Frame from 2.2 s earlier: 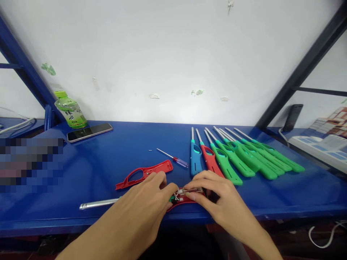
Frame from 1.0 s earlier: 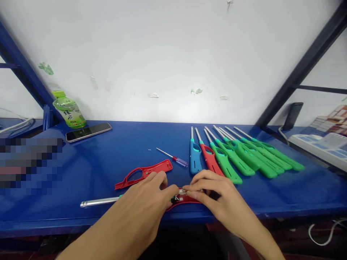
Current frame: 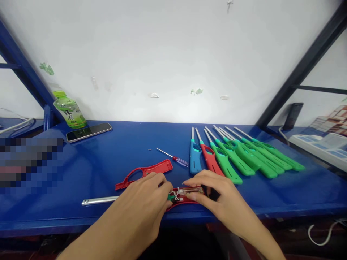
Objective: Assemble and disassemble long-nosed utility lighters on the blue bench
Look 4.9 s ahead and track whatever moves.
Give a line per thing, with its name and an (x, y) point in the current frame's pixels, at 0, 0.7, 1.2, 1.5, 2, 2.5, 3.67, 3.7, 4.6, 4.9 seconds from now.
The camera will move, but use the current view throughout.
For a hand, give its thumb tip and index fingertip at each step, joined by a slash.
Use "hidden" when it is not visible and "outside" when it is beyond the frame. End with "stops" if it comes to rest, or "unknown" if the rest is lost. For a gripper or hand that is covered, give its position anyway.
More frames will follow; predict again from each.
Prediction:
red long-nosed lighter body: (172, 197) (165, 197) (165, 196) (165, 197) (164, 197) (167, 199) (164, 197) stops
red lighter casing half: (146, 173) (152, 171) (151, 171) (148, 169) (168, 177) (181, 182) (175, 194) stops
left hand: (162, 198)/(169, 205) (148, 171)/(151, 171) (143, 174)/(144, 169) (138, 172)/(142, 166) (151, 186)/(160, 175) (159, 185)/(176, 179) (144, 193)/(157, 193) (145, 193)/(157, 193) (145, 193)/(153, 196) (146, 191)/(156, 197)
right hand: (187, 193)/(182, 188) (184, 201)/(183, 191) (184, 203)/(181, 191) (185, 202)/(181, 191) (189, 193)/(190, 164) (211, 177)/(208, 172) (193, 196)/(192, 185) (193, 196)/(192, 185) (191, 199)/(189, 189) (191, 198)/(189, 189)

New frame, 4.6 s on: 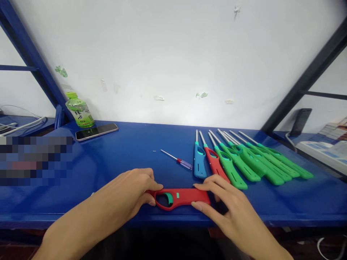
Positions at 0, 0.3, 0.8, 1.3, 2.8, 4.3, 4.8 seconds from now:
red long-nosed lighter body: (168, 199) (168, 198) (168, 198) (182, 188) (182, 181) (184, 182) (179, 190)
red lighter casing half: (178, 196) (178, 196) (179, 196) (196, 193) (198, 187) (200, 188) (193, 194)
left hand: (150, 193)/(157, 196) (151, 192)/(160, 197) (142, 196)/(162, 193) (155, 180)/(173, 183) (166, 180)/(165, 184) (168, 179)/(174, 185) (175, 202)/(172, 198)
right hand: (195, 201)/(193, 191) (195, 200)/(193, 191) (194, 200)/(193, 189) (202, 193)/(197, 192) (207, 190)/(203, 181) (206, 191)/(201, 182) (211, 189)/(202, 187)

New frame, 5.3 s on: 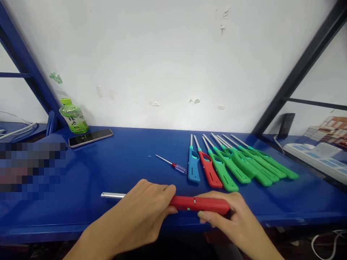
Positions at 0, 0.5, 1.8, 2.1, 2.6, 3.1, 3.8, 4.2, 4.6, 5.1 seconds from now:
red long-nosed lighter body: (178, 201) (178, 198) (135, 178) (128, 174) (124, 178) (128, 178) (126, 177) (126, 177) (129, 175) (129, 175)
red lighter casing half: (192, 207) (190, 199) (146, 176) (139, 174) hidden hidden hidden hidden hidden hidden
tiny screw: (149, 156) (149, 156) (149, 156) (149, 156) hidden hidden (140, 147) (143, 149) hidden hidden
left hand: (168, 204)/(166, 214) (164, 206)/(177, 195) (128, 180)/(139, 173) (123, 167)/(136, 166) (128, 166)/(136, 170) (130, 166)/(139, 171) (142, 149)/(143, 159) (142, 150)/(142, 157) (144, 167)/(144, 168) (148, 172)/(146, 176)
right hand: (193, 212)/(189, 207) (200, 194)/(204, 213) unknown

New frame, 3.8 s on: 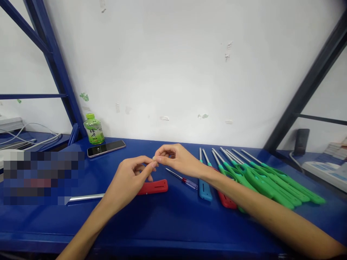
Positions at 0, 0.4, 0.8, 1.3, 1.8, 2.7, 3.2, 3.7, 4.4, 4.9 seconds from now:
red long-nosed lighter body: (142, 190) (142, 190) (144, 187) (144, 187) (144, 187) (144, 187) (144, 187) (147, 189) (152, 186) (152, 186)
small purple-handled screwdriver: (183, 180) (183, 180) (183, 180) hidden hidden (183, 179) (172, 154) (172, 158) (168, 156) (166, 161)
left hand: (158, 162)/(157, 171) (157, 163)/(156, 169) (157, 180)/(157, 181) (162, 186)/(158, 189) (161, 185)/(157, 189) (158, 185)/(156, 187) (157, 186)/(157, 187) (159, 176)/(162, 171) (165, 187)/(165, 182) (163, 187)/(165, 187)
right hand: (153, 159)/(155, 162) (153, 155)/(162, 167) (161, 167)/(170, 175) (161, 179)/(169, 185) (160, 181)/(168, 185) (178, 177)/(185, 174) (174, 161)/(169, 161) (168, 159)/(171, 154) (165, 150)/(163, 148) (162, 156)/(160, 156)

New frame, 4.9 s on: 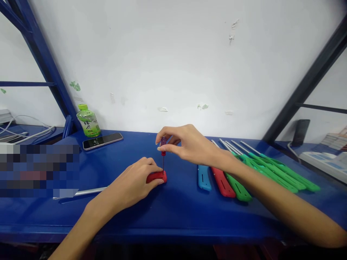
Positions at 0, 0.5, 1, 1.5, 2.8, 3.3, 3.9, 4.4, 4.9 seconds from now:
red long-nosed lighter body: (150, 178) (150, 178) (150, 178) (151, 177) (159, 181) stops
small purple-handled screwdriver: (163, 152) (164, 151) (166, 149) (170, 146) (166, 154) stops
left hand: (162, 178)/(163, 179) (162, 177)/(164, 179) (163, 178)/(165, 178) (163, 178)/(165, 176) (162, 168)/(161, 178) stops
right hand: (160, 147)/(158, 147) (161, 146)/(158, 146) (167, 141)/(160, 143) (172, 140)/(167, 142) (151, 146)/(158, 147) (149, 149)/(176, 152) (152, 146)/(178, 149) (157, 148)/(172, 151) (161, 143)/(167, 148)

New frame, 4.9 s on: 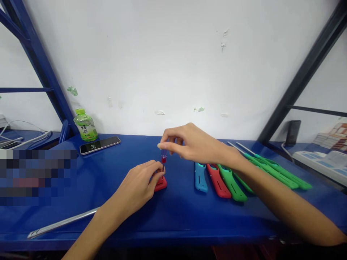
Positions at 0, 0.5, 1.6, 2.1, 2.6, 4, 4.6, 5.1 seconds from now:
left hand: (161, 170)/(162, 178) (161, 171)/(164, 179) (161, 172)/(164, 182) (161, 173)/(164, 182) (161, 172)/(163, 183) stops
right hand: (157, 146)/(164, 151) (158, 152)/(163, 152) (159, 151)/(167, 149) (151, 151)/(174, 152) (161, 152)/(159, 152) (148, 150)/(179, 154) (152, 148)/(180, 157) (159, 152)/(180, 160)

